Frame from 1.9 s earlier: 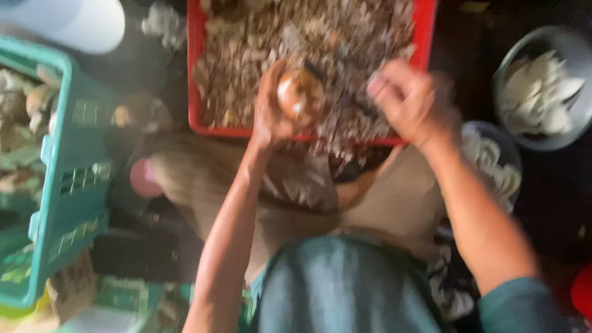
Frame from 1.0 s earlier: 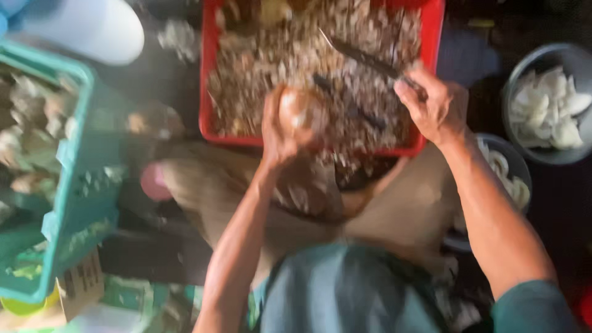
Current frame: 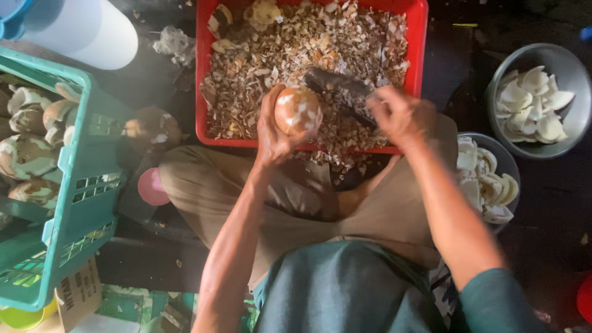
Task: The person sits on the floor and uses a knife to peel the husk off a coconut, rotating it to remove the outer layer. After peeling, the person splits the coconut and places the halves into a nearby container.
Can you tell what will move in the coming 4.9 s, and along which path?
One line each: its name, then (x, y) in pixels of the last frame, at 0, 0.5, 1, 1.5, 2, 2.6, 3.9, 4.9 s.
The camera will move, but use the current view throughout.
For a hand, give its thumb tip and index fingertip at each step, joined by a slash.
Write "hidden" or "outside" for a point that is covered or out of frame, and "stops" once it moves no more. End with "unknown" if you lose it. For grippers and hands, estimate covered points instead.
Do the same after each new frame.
large broad-bladed knife: (352, 89) (309, 120) (355, 81) (308, 111) (312, 104) (379, 81) (365, 83) (365, 83)
small dark peeling knife: (340, 104) (340, 104) (340, 104) (340, 104) (340, 104) (340, 104) (339, 89) hidden
left hand: (316, 133)/(285, 88) (318, 132)/(282, 92) (314, 127)/(282, 87) (317, 129)/(286, 90) (314, 134)/(286, 85) (314, 132)/(280, 88) (322, 131)/(276, 80) (317, 118)/(285, 85)
right hand: (368, 105)/(373, 107) (335, 134)/(344, 127) (365, 101)/(371, 105) (335, 127)/(344, 122) (337, 123)/(346, 121) (367, 83)/(376, 92) (353, 110)/(348, 95) (279, 93)/(280, 90)

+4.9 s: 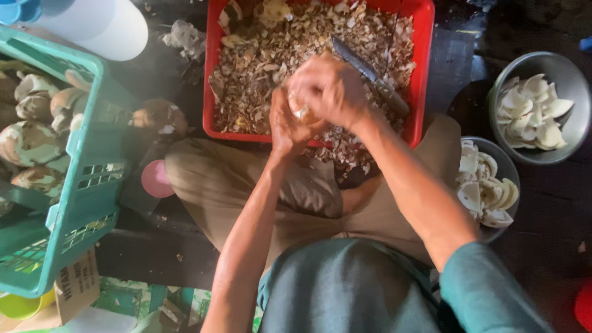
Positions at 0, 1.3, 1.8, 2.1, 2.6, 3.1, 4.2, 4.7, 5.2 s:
partly peeled coconut: (303, 107) (303, 96) (304, 109) (311, 109) (309, 109) (303, 101) (314, 99) (312, 101) (304, 103)
small dark peeling knife: hidden hidden (302, 94) (327, 82) (345, 93) (299, 114) (329, 79) (345, 87) (340, 93)
left hand: (327, 112)/(297, 79) (325, 117)/(294, 82) (326, 120)/(294, 86) (321, 117)/(295, 89) (319, 136)/(295, 73) (318, 115)/(296, 89) (331, 109)/(309, 81) (331, 120)/(302, 84) (328, 120)/(301, 86)
right hand: (291, 87)/(292, 84) (307, 106)/(307, 99) (308, 105)/(307, 98) (318, 101)/(315, 100) (339, 95)/(334, 96) (307, 103)/(305, 103) (313, 92)/(312, 91) (330, 104)/(327, 98) (327, 106)/(325, 102)

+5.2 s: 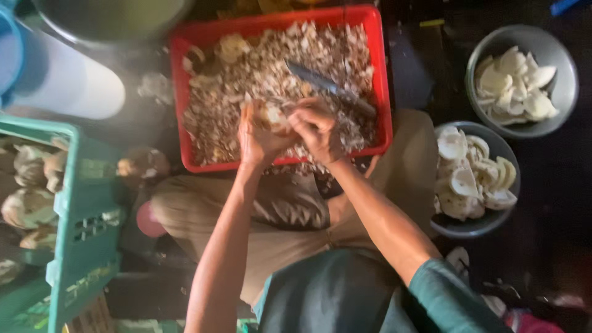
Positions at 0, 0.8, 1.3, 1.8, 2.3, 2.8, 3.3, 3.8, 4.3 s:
small dark peeling knife: (283, 106) (322, 94) (313, 97) (252, 117) (240, 129) (254, 117) (261, 96) (279, 86) (279, 103)
left hand: (299, 128)/(268, 101) (291, 146)/(274, 88) (297, 137)/(257, 91) (293, 120)/(267, 92) (290, 121)/(261, 95) (293, 122)/(265, 99) (295, 124)/(268, 106) (297, 119)/(265, 94) (300, 133)/(278, 94)
right hand: (294, 115)/(292, 112) (338, 106)/(333, 110) (329, 110)/(326, 109) (264, 107)/(263, 107) (261, 115)/(260, 109) (272, 111)/(274, 113) (273, 107)/(271, 104) (287, 104)/(285, 103) (293, 109)/(292, 109)

